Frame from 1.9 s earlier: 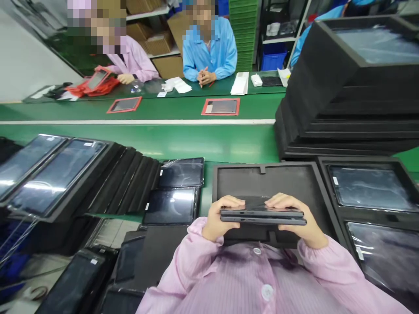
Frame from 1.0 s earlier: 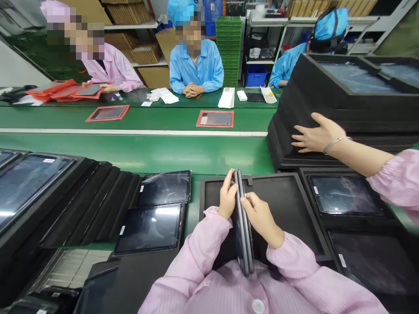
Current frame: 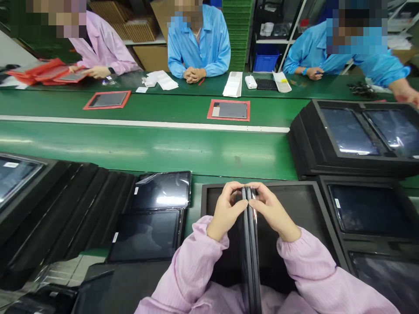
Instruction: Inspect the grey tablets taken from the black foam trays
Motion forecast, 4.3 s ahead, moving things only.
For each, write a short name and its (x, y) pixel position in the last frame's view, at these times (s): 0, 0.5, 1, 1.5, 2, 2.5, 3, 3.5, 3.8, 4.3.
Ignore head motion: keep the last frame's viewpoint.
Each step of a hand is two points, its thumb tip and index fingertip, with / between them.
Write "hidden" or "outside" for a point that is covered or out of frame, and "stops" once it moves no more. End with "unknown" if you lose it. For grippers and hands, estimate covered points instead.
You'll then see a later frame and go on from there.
grey tablet with protective film: (247, 250) (252, 255) (260, 295) outside outside outside (247, 264) (247, 236) (263, 281) outside
grey tablet with protective film: (254, 250) (262, 261) (258, 265) (255, 267) (258, 266) (259, 266) (246, 235) (247, 218) (253, 225) (261, 226)
left hand: (246, 202)/(243, 189) (256, 230)/(254, 203) (261, 260)/(262, 224) (267, 302)/(270, 255) (266, 296)/(272, 263) (265, 267)/(268, 257) (244, 193)/(244, 191) (240, 243)/(238, 213) (255, 263)/(258, 219) outside/(298, 289)
right hand: (246, 202)/(244, 188) (255, 226)/(251, 200) (261, 253)/(257, 217) (269, 299)/(269, 249) (272, 295)/(270, 260) (266, 288)/(266, 255) (245, 208)/(245, 185) (256, 239)/(248, 212) (279, 267)/(268, 230) outside/(274, 254)

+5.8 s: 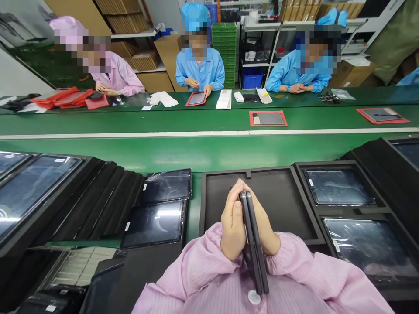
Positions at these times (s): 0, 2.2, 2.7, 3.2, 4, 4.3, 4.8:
grey tablet with protective film: (251, 242) hidden hidden hidden outside outside outside
grey tablet with protective film: (257, 242) (272, 216) stops

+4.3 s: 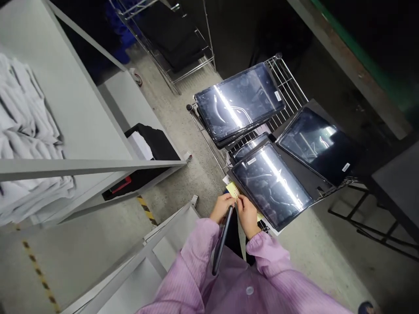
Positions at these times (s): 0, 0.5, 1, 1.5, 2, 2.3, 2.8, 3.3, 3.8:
grey tablet with protective film: (223, 240) (218, 234) (208, 253) hidden hidden hidden hidden hidden hidden
left hand: (238, 199)/(234, 202) (235, 198)/(233, 204) (217, 188)/(220, 197) unknown
right hand: (238, 200)/(235, 197) (238, 199)/(236, 198) (241, 215)/(239, 221) unknown

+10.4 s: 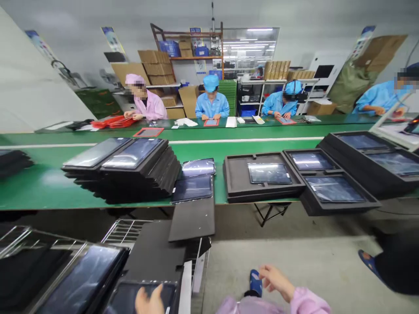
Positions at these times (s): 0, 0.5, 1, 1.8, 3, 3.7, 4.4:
grey tablet with protective film: (269, 173) (269, 173) (267, 174) (260, 163) (253, 144) (267, 150) (262, 159)
left hand: (169, 270)/(156, 269) (222, 199)/(217, 194) (207, 183)/(206, 181) (257, 159)/(254, 154) (248, 141)/(245, 129) (258, 124)/(257, 124) unknown
right hand: (257, 270)/(260, 270) (287, 203)/(286, 204) (279, 174)/(286, 177) (266, 160)/(265, 163) (253, 138)/(250, 126) (260, 129)/(254, 124) (260, 154)/(250, 151)

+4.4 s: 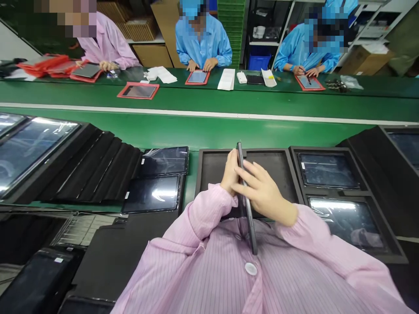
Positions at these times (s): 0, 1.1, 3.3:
grey tablet with protective film: (247, 199) (263, 184) (261, 174)
right hand: (246, 182)/(230, 176) (276, 169)/(269, 178) (271, 203)/(278, 198)

